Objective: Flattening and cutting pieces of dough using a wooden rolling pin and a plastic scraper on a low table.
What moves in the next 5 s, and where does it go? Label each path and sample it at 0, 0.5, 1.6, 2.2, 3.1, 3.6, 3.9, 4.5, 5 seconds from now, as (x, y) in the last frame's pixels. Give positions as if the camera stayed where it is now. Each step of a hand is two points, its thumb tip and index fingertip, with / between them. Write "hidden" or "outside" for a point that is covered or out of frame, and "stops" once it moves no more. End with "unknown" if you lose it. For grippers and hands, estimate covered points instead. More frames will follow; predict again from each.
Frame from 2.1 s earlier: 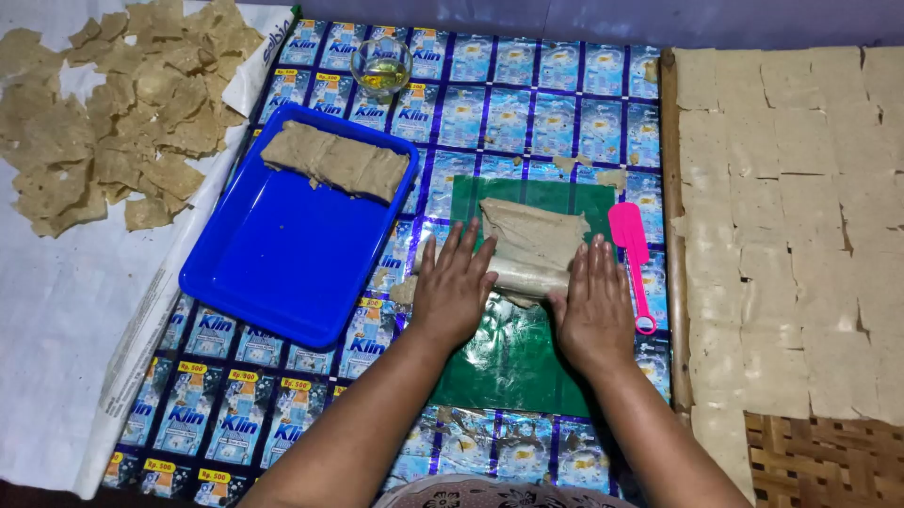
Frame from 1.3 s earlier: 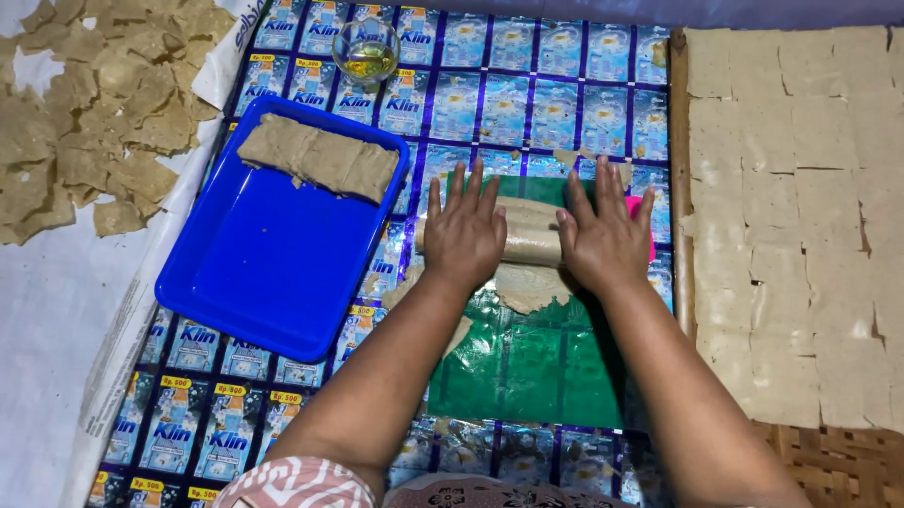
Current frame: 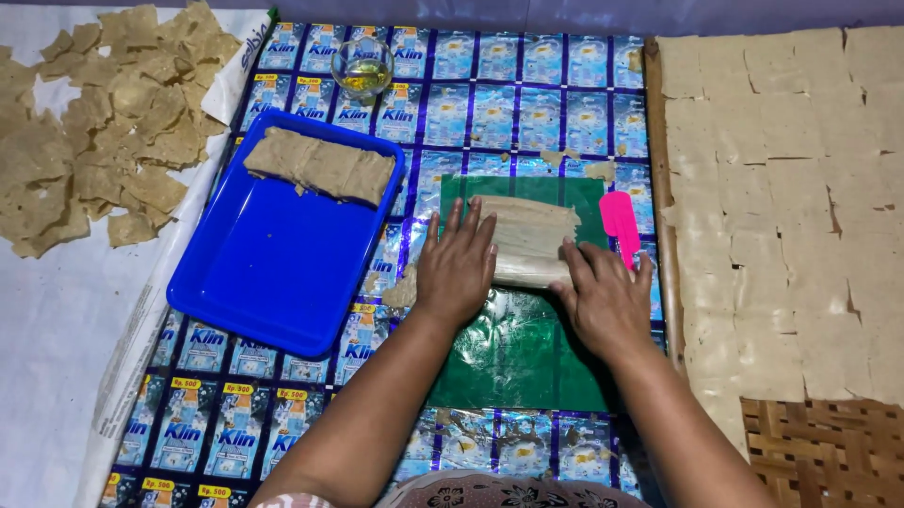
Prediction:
cream rolling pin: (525, 271) (522, 279) (515, 292) (516, 239) (509, 271) (508, 285) (512, 317) (522, 318) (522, 265)
large beige dough piece: (528, 240) (522, 243) (522, 247) (521, 259) (518, 242) (520, 245) (526, 248) stops
left hand: (494, 247)/(490, 214) (490, 261)/(484, 227) (481, 302)/(480, 260) (479, 193)/(468, 152) (475, 269)/(469, 236) (472, 291)/(468, 251) (471, 340)/(468, 296) (476, 344)/(473, 300) (489, 256)/(480, 221)
right hand: (553, 288)/(564, 244) (554, 289)/(576, 244) (561, 313)/(587, 268) (554, 203)/(566, 172) (553, 279)/(575, 237) (559, 301)/(581, 256) (558, 353)/(583, 307) (576, 349)/(597, 305) (569, 260)/(592, 224)

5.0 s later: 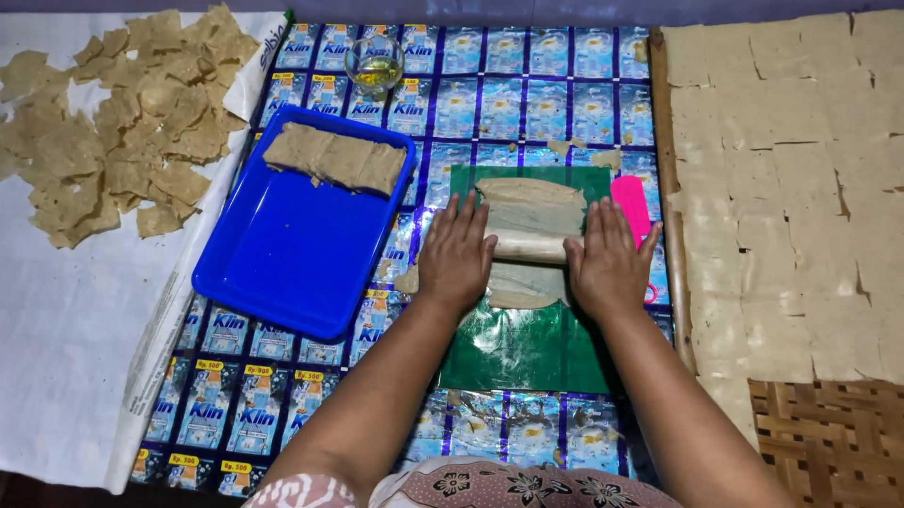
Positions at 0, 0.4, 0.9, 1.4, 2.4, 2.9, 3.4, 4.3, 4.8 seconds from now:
cream rolling pin: (525, 247) (518, 206) (517, 246) (456, 193) (406, 202) (407, 199) (405, 200) (402, 209) (402, 208)
pink plastic scraper: (637, 230) (637, 230) (637, 230) (623, 221) (627, 217) (577, 216) (563, 217) (618, 298) (542, 295)
left hand: (492, 237)/(483, 203) (479, 166)/(469, 126) (485, 260)/(477, 220) (442, 260)/(411, 234) (411, 271)/(414, 245) (412, 269)/(414, 245) (412, 271)/(414, 246) (410, 274)/(411, 250) (409, 274)/(409, 251)
right hand: (572, 241)/(595, 206) (558, 159)/(573, 124) (568, 247)/(582, 214) (626, 232)/(629, 218) (606, 225)/(600, 215) (547, 222)/(549, 214) (533, 228)/(536, 214) (596, 307)/(590, 296) (514, 310)/(514, 295)

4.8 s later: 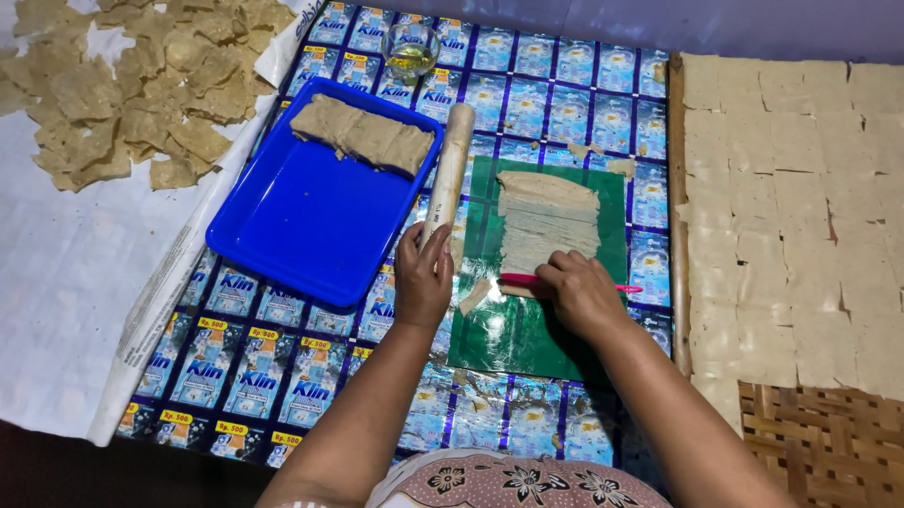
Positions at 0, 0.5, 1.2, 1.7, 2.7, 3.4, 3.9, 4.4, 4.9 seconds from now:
pink plastic scraper: (565, 284) (592, 345) (581, 328) (585, 281) (534, 340) (539, 300) (558, 261) (628, 361) (651, 223)
right hand: (540, 293)/(542, 279) (588, 323)/(602, 325) (578, 307)/(593, 306) (583, 261)/(598, 261) (532, 319)/(548, 319) (538, 278)/(555, 277) (554, 241)/(566, 239) (618, 363)/(603, 326) (648, 221)/(623, 206)

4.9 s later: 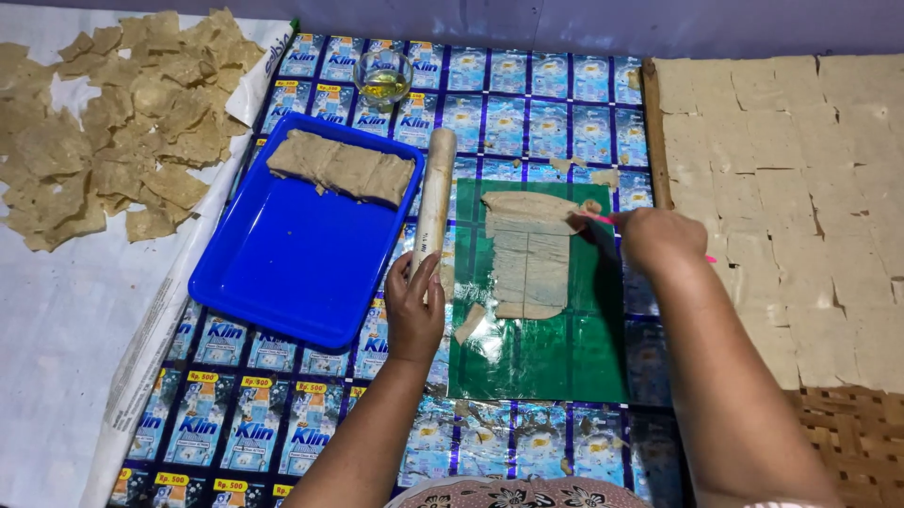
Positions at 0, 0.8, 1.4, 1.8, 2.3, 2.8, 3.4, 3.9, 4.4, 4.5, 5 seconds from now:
pink plastic scraper: (638, 236) (585, 213) (592, 227) (591, 220) (607, 306) (616, 323) (600, 275) (576, 302) (617, 298) (621, 296) (613, 288)
large beige dough piece: (531, 247) (526, 236) (526, 237) (527, 233) (529, 205) stops
thin rectangular dough slice: (548, 270) (548, 270) (548, 270) (548, 270) (548, 270) (548, 270) (548, 270) (542, 264) (533, 292) (533, 295) (531, 330)
small dough scrap: hidden hidden hidden hidden (538, 303) (543, 304) (505, 282) (480, 267) stops
left hand: (436, 278)/(438, 255) (436, 278)/(438, 253) (436, 278)/(438, 253) (436, 277)/(438, 252) (526, 325)/(518, 304) (552, 307)/(543, 301) (483, 280)/(484, 243) (501, 251)/(527, 254) (497, 278)/(514, 281) (509, 288)/(511, 286) (538, 325)/(534, 313)
right hand: (636, 233)/(610, 218) (569, 213)/(579, 212) (579, 229)/(590, 223) (573, 220)/(583, 215) (600, 301)/(615, 296) (610, 314)/(620, 318) (602, 262)/(611, 261) (581, 318)/(579, 302) (619, 309)/(637, 295) (620, 312)/(639, 296) (558, 274)/(517, 284)

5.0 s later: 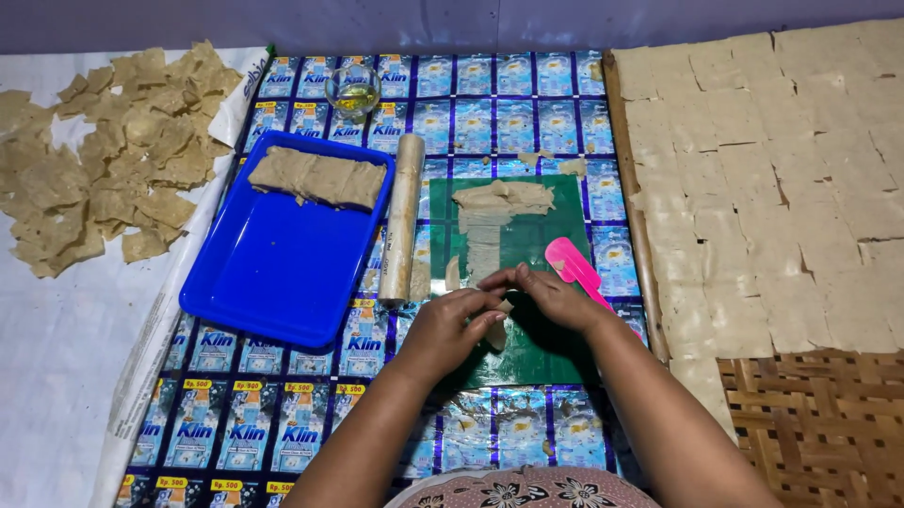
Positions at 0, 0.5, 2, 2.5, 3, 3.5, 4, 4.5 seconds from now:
pink plastic scraper: (589, 285) (589, 285) (589, 285) (589, 285) (589, 285) (600, 281) (545, 341) (531, 234)
thin rectangular dough slice: (496, 323) (519, 323) (740, 392) (741, 390) (753, 409) stops
left hand: (500, 317)/(496, 306) (510, 310)/(511, 300) (766, 342)/(768, 336) (766, 335)/(762, 330) (765, 328)/(768, 322) (486, 303)/(487, 278) (454, 306)/(438, 273) (443, 312)/(433, 280)
right hand: (519, 267)/(485, 280) (532, 331)/(529, 328) (778, 394)/(785, 390) (786, 392)/(793, 397) (808, 394)/(812, 399) (615, 314)/(615, 285) (553, 357)/(541, 338) (528, 240)/(524, 232)

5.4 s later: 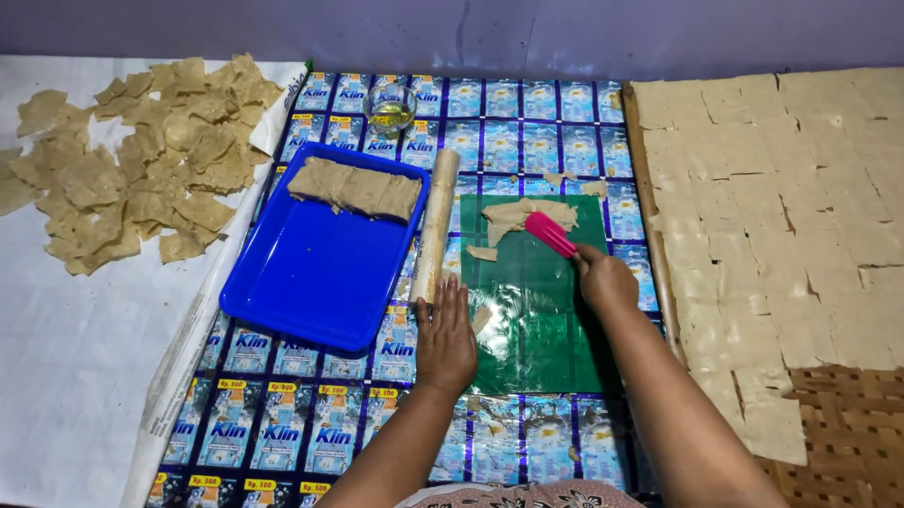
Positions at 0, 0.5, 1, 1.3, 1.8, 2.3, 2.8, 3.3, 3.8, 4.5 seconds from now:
pink plastic scraper: (572, 253) (616, 262) (563, 209) (578, 220) (509, 244) (581, 278) (586, 223) (589, 237) (600, 261) (534, 349)
large beige dough piece: (527, 217) (522, 213) (536, 214) (533, 210) (530, 213) (550, 212) (545, 213) (547, 227) (553, 219) (541, 223)
left hand: (464, 324)/(458, 284) (458, 317)/(457, 283) (502, 220)/(511, 192) (504, 222)/(504, 198) (491, 225)/(488, 209) (545, 215)/(545, 202) (535, 215)/(533, 191) (536, 244)/(540, 218) (559, 243)/(560, 202) (454, 258)/(435, 221)
right hand: (574, 256)/(572, 245) (621, 262)/(623, 258) (570, 214)/(564, 207) (580, 230)/(586, 225) (514, 252)/(518, 242) (581, 282)/(575, 288) (591, 217)/(591, 217) (591, 245)/(585, 223) (606, 275)/(602, 249) (539, 362)/(530, 336)

